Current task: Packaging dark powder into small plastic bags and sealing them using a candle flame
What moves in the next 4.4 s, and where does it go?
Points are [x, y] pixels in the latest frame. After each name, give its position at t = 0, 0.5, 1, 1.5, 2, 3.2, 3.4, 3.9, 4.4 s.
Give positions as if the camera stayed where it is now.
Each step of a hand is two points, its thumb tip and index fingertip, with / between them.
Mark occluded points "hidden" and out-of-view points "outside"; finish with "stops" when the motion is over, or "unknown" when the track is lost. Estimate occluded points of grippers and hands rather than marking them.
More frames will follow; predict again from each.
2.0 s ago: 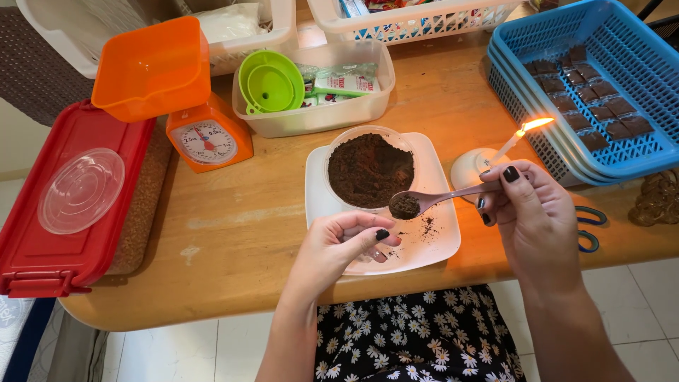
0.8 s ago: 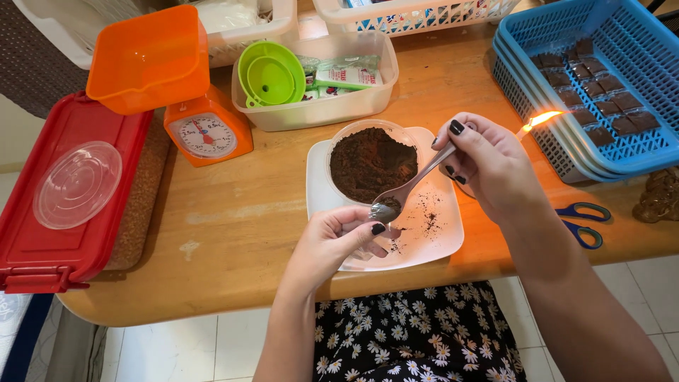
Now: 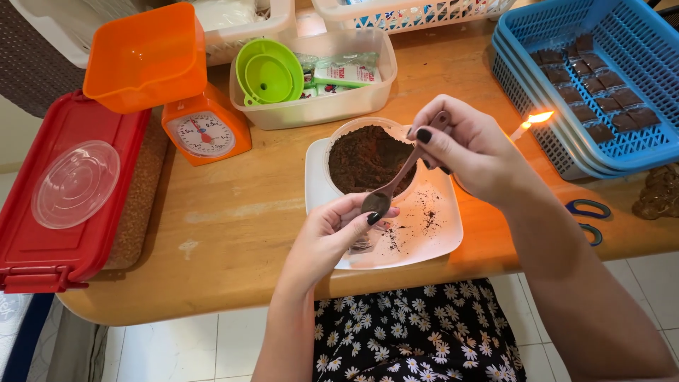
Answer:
small pink spoon: [403, 172] [396, 198] [426, 150] [412, 159] [412, 169] stops
clear plastic bag strip with dark powder: [364, 230] [359, 229] [354, 222] [352, 219] [363, 219] [433, 240] [443, 239] [449, 264] [452, 246]
left hand: [376, 216]/[389, 199] [365, 210]/[383, 192] [341, 197]/[354, 183] [326, 188]/[339, 171] [351, 204]/[365, 193] [432, 237]/[433, 224] [440, 248]/[442, 230] [442, 247]/[447, 234] [428, 234]/[448, 222]
right hand: [422, 133]/[412, 135] [418, 196]/[408, 197] [474, 138]/[461, 132] [430, 166]/[417, 156] [371, 219]/[366, 201] [448, 220]/[449, 219] [454, 223]/[455, 223] [477, 221]/[462, 224] [486, 213]/[474, 213]

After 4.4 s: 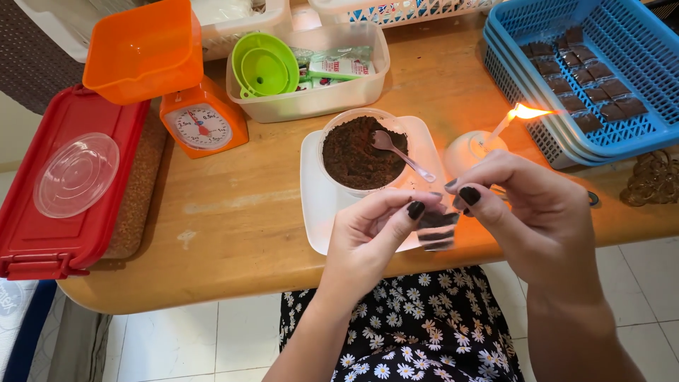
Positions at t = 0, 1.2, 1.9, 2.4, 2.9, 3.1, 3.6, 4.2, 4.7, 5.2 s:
clear plastic bag strip with dark powder: [438, 223] [456, 234] [460, 234] [464, 242] [466, 238] [468, 242] [466, 255] [468, 249] [470, 253] [476, 252]
left hand: [415, 211]/[434, 200] [436, 227]/[449, 216] [439, 225]/[446, 199] [444, 232]/[457, 212] [450, 233]/[454, 222] [454, 239]/[458, 235] [446, 247]/[454, 215] [444, 239]/[452, 232] [462, 241]/[461, 234] [466, 241]/[466, 238]
right hand: [470, 190]/[460, 191] [482, 223]/[507, 181] [485, 229]/[484, 226] [486, 241]/[488, 222] [486, 233]/[482, 226] [489, 243]/[486, 239] [494, 243]/[484, 232] [497, 233]/[483, 221] [489, 238]/[483, 229] [487, 241]/[483, 239]

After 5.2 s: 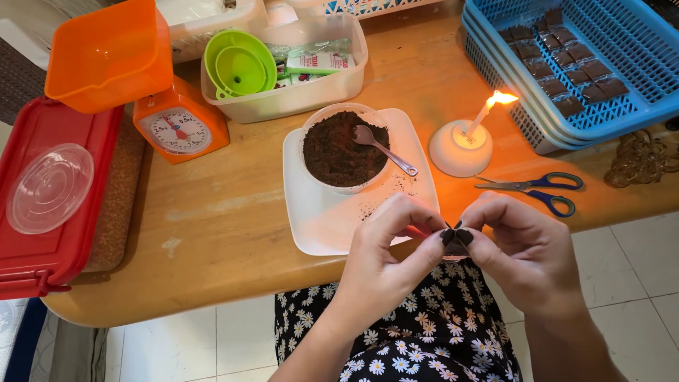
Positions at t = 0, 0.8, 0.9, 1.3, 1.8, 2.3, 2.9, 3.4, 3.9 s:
clear plastic bag strip with dark powder: [454, 246] [461, 250] [464, 246] [510, 213] [517, 183] [492, 153] [478, 142] [480, 137] [490, 138]
left hand: [443, 237]/[442, 233] [444, 237]/[443, 239] [449, 233]/[448, 235] [489, 218]/[498, 195] [499, 180]/[501, 177] [479, 152]/[478, 151] [464, 141]/[463, 138] [466, 137]/[466, 135] [475, 135]/[477, 133]
right hand: [466, 235]/[463, 233] [481, 236]/[480, 235] [487, 233]/[485, 230] [539, 197]/[534, 198] [573, 157]/[548, 139] [509, 146]/[501, 152] [490, 131]/[487, 143] [494, 125]/[489, 137] [503, 127]/[499, 137]

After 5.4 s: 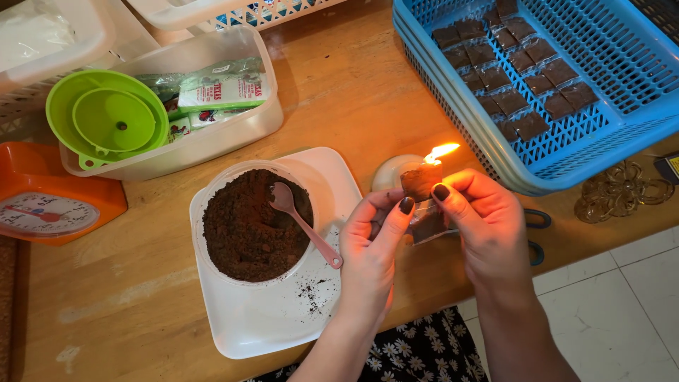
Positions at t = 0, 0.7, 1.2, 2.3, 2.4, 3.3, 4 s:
clear plastic bag strip with dark powder: [425, 203] [460, 196] [461, 232] outside outside outside outside
left hand: [405, 207]/[406, 194] [446, 193]/[446, 184] [437, 236]/[442, 224] outside outside outside outside
right hand: [441, 190]/[437, 200] [463, 182]/[460, 204] [484, 227]/[480, 220] outside outside outside outside

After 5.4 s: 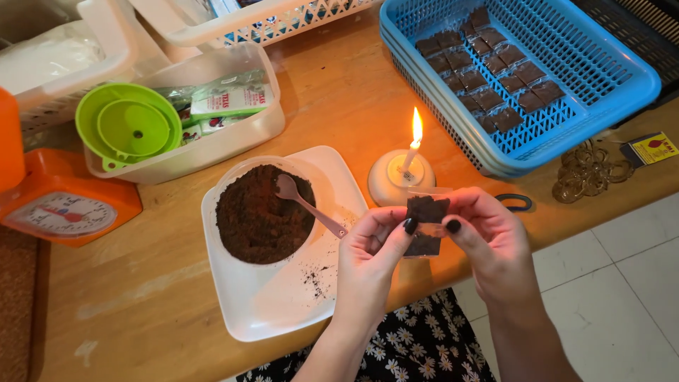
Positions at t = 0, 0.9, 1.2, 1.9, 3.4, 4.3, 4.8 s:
clear plastic bag strip with dark powder: [426, 223] [441, 188] [439, 183] [412, 185] [424, 180] [417, 206] [430, 265]
left hand: [409, 224]/[414, 216] [425, 192]/[429, 184] [422, 186]/[425, 179] [396, 193]/[397, 182] [407, 186]/[409, 176] [400, 210]/[402, 196] [415, 272]/[405, 222]
right hand: [450, 219]/[444, 207] [460, 179]/[456, 183] [456, 175]/[454, 180] [427, 174]/[427, 185] [440, 168]/[437, 180] [434, 199]/[432, 194] [456, 257]/[440, 219]

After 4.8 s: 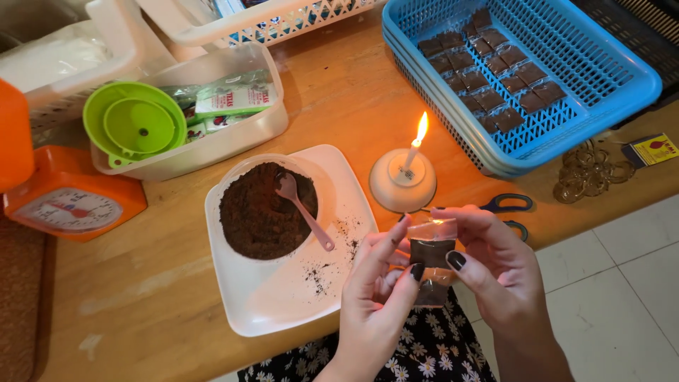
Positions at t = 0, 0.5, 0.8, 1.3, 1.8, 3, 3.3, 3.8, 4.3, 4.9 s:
small pink spoon: [304, 212] [304, 212] [304, 212] [304, 212] [304, 204] [333, 188] [343, 182] [334, 186] [331, 189] [328, 188]
clear plastic bag strip with dark powder: [432, 263] [403, 322] [346, 351] [261, 354] [201, 336] [248, 316] [249, 319] [249, 321] [223, 333] [225, 331]
left hand: [417, 270]/[407, 221] [383, 334]/[368, 278] [348, 365]/[319, 295] [246, 311]/[253, 301] [146, 274]/[163, 252] [254, 315]/[272, 300] [244, 319]/[264, 302] [242, 315]/[262, 293] [208, 329]/[233, 314] [217, 300]/[233, 282]
right hand: [457, 255]/[442, 218] [428, 267]/[441, 219] [364, 336]/[358, 274] [320, 281]/[312, 241] [314, 240]/[292, 229] [359, 194]/[340, 189] [367, 187]/[352, 185] [367, 190]/[351, 188] [358, 204]/[344, 193] [336, 207]/[318, 199]

